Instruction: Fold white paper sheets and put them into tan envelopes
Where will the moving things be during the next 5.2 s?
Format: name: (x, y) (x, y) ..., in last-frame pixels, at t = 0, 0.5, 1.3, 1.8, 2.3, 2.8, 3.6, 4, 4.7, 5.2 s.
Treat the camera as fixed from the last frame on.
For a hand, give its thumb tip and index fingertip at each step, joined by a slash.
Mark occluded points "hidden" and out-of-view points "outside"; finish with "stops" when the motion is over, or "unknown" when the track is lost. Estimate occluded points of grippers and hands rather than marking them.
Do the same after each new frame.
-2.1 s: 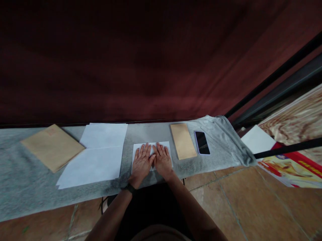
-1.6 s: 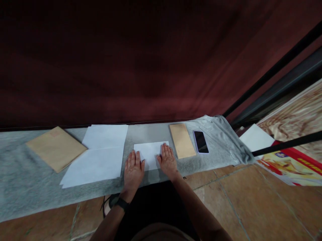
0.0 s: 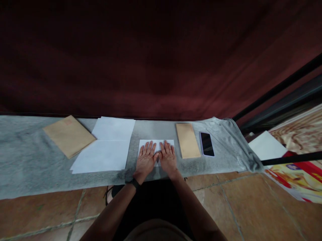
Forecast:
left hand: (157, 154)/(156, 145) (155, 155)/(158, 145) (156, 155)/(157, 145) (151, 162)/(150, 151) (152, 171)/(151, 157) (154, 176)/(156, 162) (150, 172)/(150, 159) (156, 163)/(158, 151) (155, 157)/(155, 146) (153, 151)/(151, 140)
right hand: (160, 153)/(161, 144) (158, 151)/(158, 143) (157, 164)/(159, 154) (162, 168)/(169, 156) (164, 169)/(171, 157) (154, 175)/(156, 162) (167, 167)/(168, 156) (158, 160)/(159, 150) (159, 154)/(161, 145) (159, 149)/(162, 140)

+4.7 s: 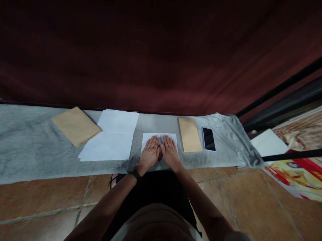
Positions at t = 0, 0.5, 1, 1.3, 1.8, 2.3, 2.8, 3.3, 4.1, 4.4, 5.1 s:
folded white paper sheet: (159, 145) (159, 145) (159, 145) (159, 145) (159, 146) (166, 117) (154, 147) stops
left hand: (158, 149)/(158, 139) (156, 143)/(154, 133) (151, 148)/(147, 138) (150, 152)/(147, 142) (150, 154)/(147, 144) (143, 152)/(143, 143) (148, 154)/(148, 151) (146, 148)/(147, 142) (158, 149)/(153, 138) (153, 150)/(147, 140) (153, 166)/(150, 153)
right hand: (162, 147)/(163, 138) (162, 142)/(165, 134) (172, 153)/(176, 144) (176, 151)/(177, 147) (171, 151)/(173, 150) (175, 137)/(171, 133) (146, 168)/(144, 161) (164, 149)/(163, 142) (161, 146)/(164, 137) (166, 147)/(170, 138) (160, 166)/(165, 153)

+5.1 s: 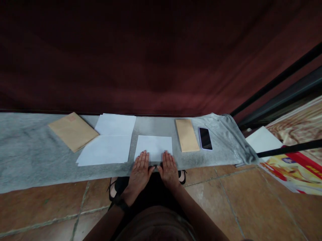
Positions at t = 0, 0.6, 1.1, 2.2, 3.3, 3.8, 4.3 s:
folded white paper sheet: (154, 148) (154, 148) (154, 148) (154, 148) (159, 143) (157, 153) (159, 155)
left hand: (152, 167)/(149, 154) (154, 155)/(155, 146) (154, 147)/(155, 139) (140, 149)/(137, 145) (149, 149)/(148, 147) (142, 156)/(151, 150) (169, 155)/(172, 149)
right hand: (158, 167)/(163, 154) (157, 152)/(157, 144) (156, 146)/(157, 138) (161, 147)/(163, 139) unknown

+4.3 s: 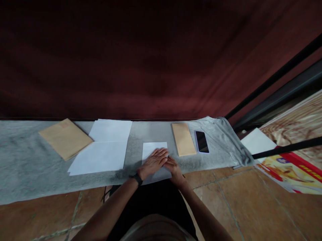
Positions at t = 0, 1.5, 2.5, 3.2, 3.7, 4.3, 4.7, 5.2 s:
folded white paper sheet: (155, 160) (156, 161) (151, 154) (156, 151) (154, 152) (152, 153) stops
left hand: (165, 160)/(169, 154) (137, 173)/(151, 166) (143, 161)/(145, 163) (143, 150)/(142, 147) (143, 152)/(144, 150) (140, 157)/(137, 148) (147, 157)/(148, 147) (148, 156)/(146, 145)
right hand: (163, 173)/(157, 164) (171, 166)/(161, 161) (170, 159)/(166, 154) unknown

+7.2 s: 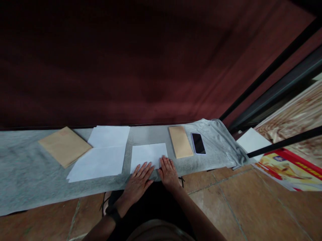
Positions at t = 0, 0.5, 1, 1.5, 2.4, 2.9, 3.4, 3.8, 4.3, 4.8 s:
folded white paper sheet: (149, 157) (149, 158) (153, 143) (151, 165) (151, 166) (153, 165) (153, 166) (153, 166) (153, 158) (153, 157)
left hand: (152, 180)/(155, 168) (152, 181)/(154, 169) (135, 173)/(133, 161) (146, 169)/(149, 163) (133, 178)/(142, 171) (141, 175)/(146, 173) unknown
right hand: (160, 170)/(161, 159) (165, 160)/(165, 158) (166, 150)/(163, 148) (165, 182)/(154, 175) (170, 177)/(159, 172) (166, 173)/(161, 168) (169, 175)/(161, 173) (170, 175)/(162, 173) (166, 164)/(164, 164) (166, 160)/(166, 155)

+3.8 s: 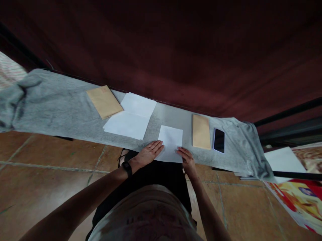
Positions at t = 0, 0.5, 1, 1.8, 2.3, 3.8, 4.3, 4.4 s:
folded white paper sheet: (170, 143) (171, 137) stops
left hand: (154, 153)/(164, 149) (161, 140)/(160, 141) (161, 136)/(160, 132) (162, 136)/(162, 131) (162, 137)/(163, 133) (167, 138)/(167, 128) stops
right hand: (183, 157)/(176, 152) (181, 146)/(180, 146) (183, 143)/(183, 138) (170, 143)/(171, 136) (176, 144)/(179, 136) (171, 141)/(176, 132) (174, 140)/(180, 133) (169, 142)/(174, 134)

